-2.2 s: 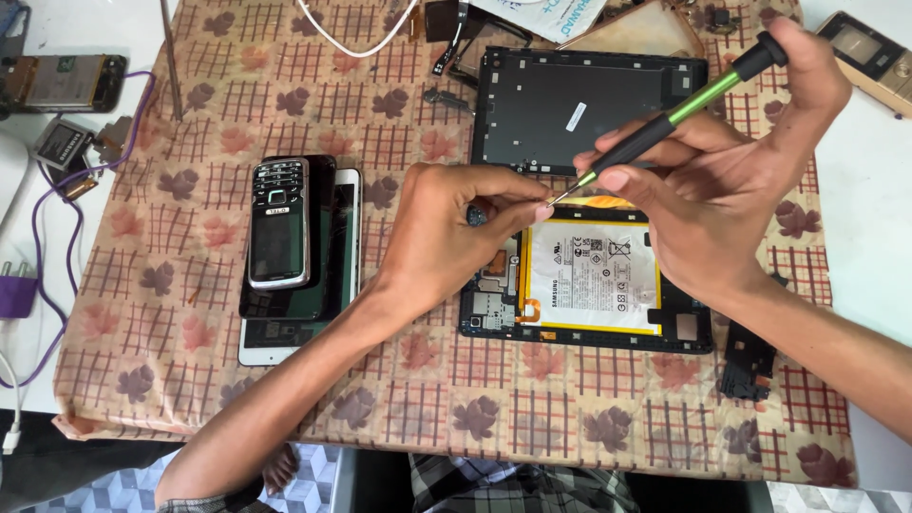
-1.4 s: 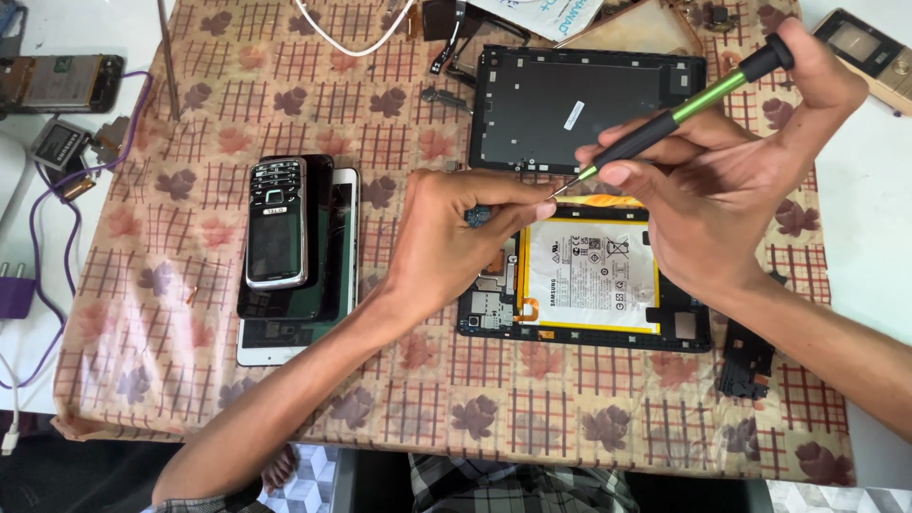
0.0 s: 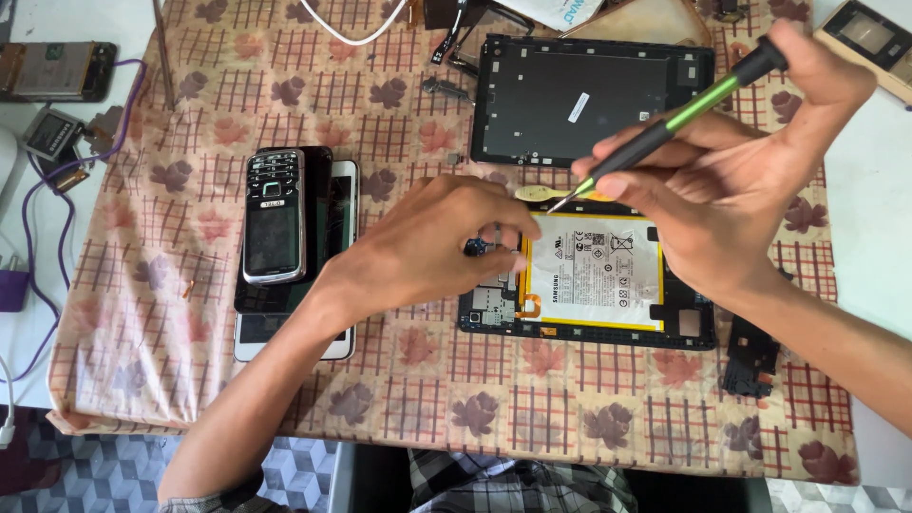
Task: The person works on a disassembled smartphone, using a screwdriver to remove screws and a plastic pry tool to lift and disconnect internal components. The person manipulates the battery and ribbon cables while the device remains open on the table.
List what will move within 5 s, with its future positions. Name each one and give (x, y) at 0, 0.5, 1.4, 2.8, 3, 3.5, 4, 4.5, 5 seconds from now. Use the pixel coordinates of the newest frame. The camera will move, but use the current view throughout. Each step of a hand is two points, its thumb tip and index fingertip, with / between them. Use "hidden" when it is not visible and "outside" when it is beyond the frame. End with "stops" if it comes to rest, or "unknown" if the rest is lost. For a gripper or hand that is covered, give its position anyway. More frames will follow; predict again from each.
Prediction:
green and black precision screwdriver: (665, 130) (685, 106) (676, 111) (579, 222) (559, 244) (545, 256) (543, 260) (528, 281) (526, 280)
left hand: (515, 258)/(537, 226) (547, 217)/(548, 185) (546, 210)/(547, 199) (487, 284)/(505, 274) (483, 287)/(498, 280) (490, 286)/(505, 284) (486, 276)/(492, 282) (490, 282)/(490, 283) (484, 284)/(481, 284)
right hand: (611, 164)/(776, 23) (631, 140)/(809, 27) (616, 152)/(767, 30) (564, 256)/(627, 171) (552, 276)/(597, 192) (544, 280)/(567, 213) (542, 286)/(561, 223) (516, 320)/(530, 279) (530, 315)/(549, 277)

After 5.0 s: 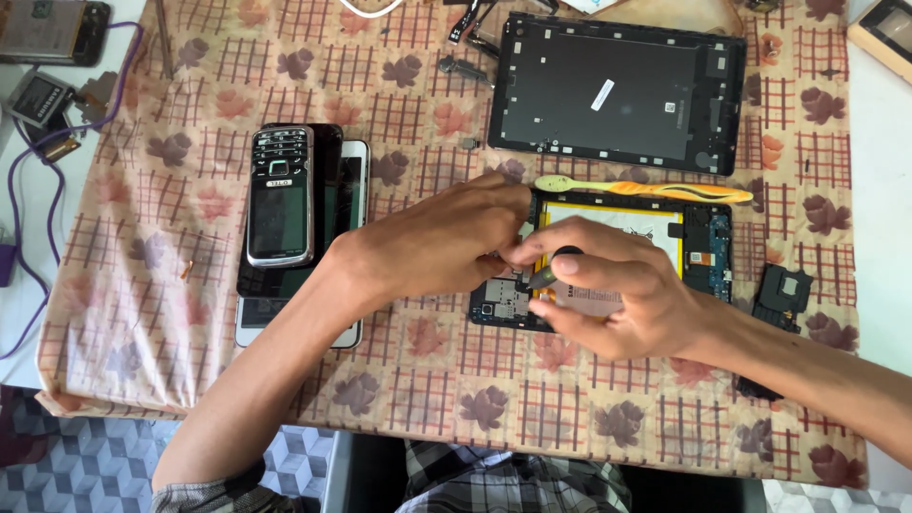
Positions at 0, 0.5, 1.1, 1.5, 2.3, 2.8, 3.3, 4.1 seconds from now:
green and black precision screwdriver: (550, 272) (556, 279) (551, 298) (546, 292) (553, 279) (550, 287) stops
left hand: (500, 274)/(497, 274) (498, 277)/(503, 271) (495, 276)/(512, 274) stops
right hand: (547, 307)/(583, 271) (557, 289)/(566, 273) (525, 326)/(553, 315) (535, 327)/(574, 301) (552, 305)/(576, 271) (534, 298)/(540, 300) (535, 311)/(551, 300) (537, 304)/(544, 293)

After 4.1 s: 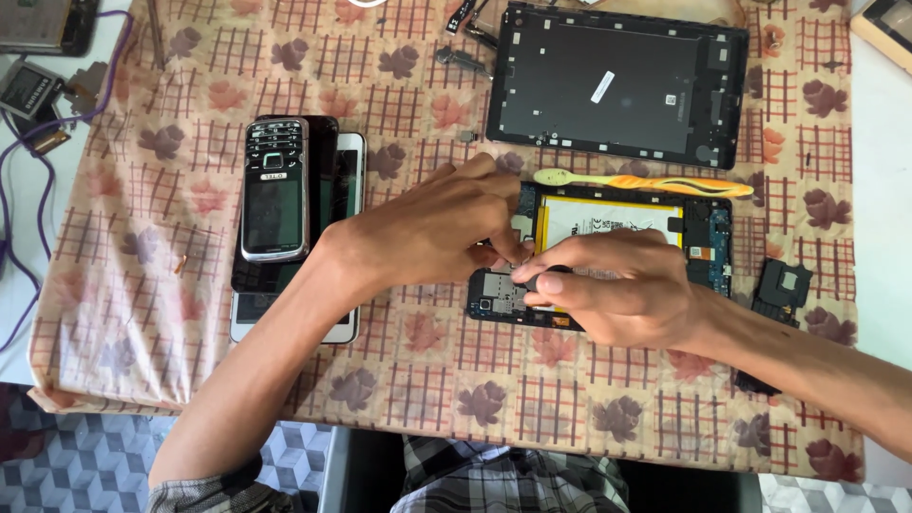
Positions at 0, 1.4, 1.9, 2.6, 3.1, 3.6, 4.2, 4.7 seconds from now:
right hand: (532, 299)/(538, 287) (539, 302)/(544, 280) (517, 312)/(536, 283) (521, 315)/(546, 275) (537, 300)/(548, 266) (548, 285)/(539, 284) (531, 309)/(554, 247) (519, 292)/(530, 254)

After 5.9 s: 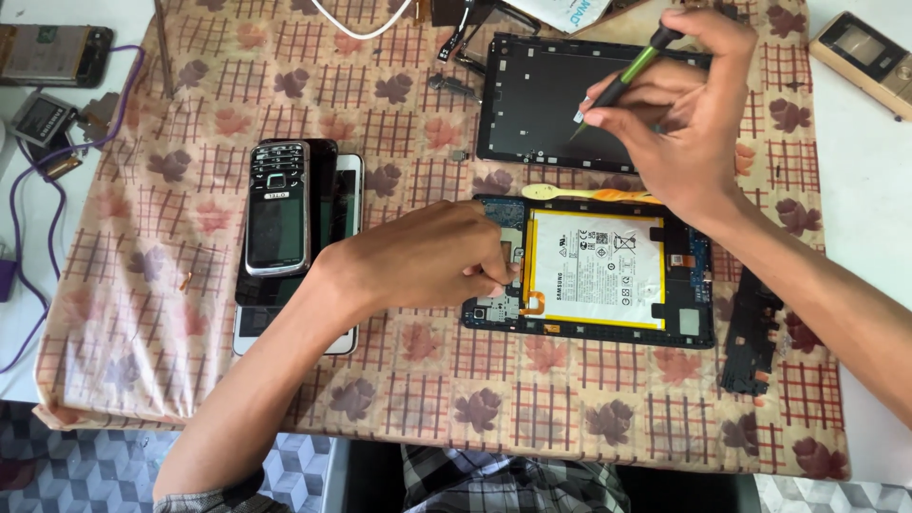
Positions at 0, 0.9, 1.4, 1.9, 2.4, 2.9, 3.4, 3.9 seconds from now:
green and black precision screwdriver: (624, 81) (609, 76) (659, 97) (655, 96) (683, 82) (661, 120) (663, 128) (672, 124)
left hand: (481, 288)/(470, 298) (487, 293)/(487, 298) (487, 287)/(473, 299) (488, 285)/(471, 299) (493, 288)/(478, 291) (552, 225)/(562, 190) (559, 215)/(561, 192) (558, 214)/(552, 204)
right hand: (599, 101)/(672, 36) (584, 92)/(653, 24) (634, 111)/(710, 52) (631, 115)/(702, 57) (652, 102)/(744, 35) (624, 150)/(737, 64) (616, 161)/(738, 73) (623, 158)/(748, 72)

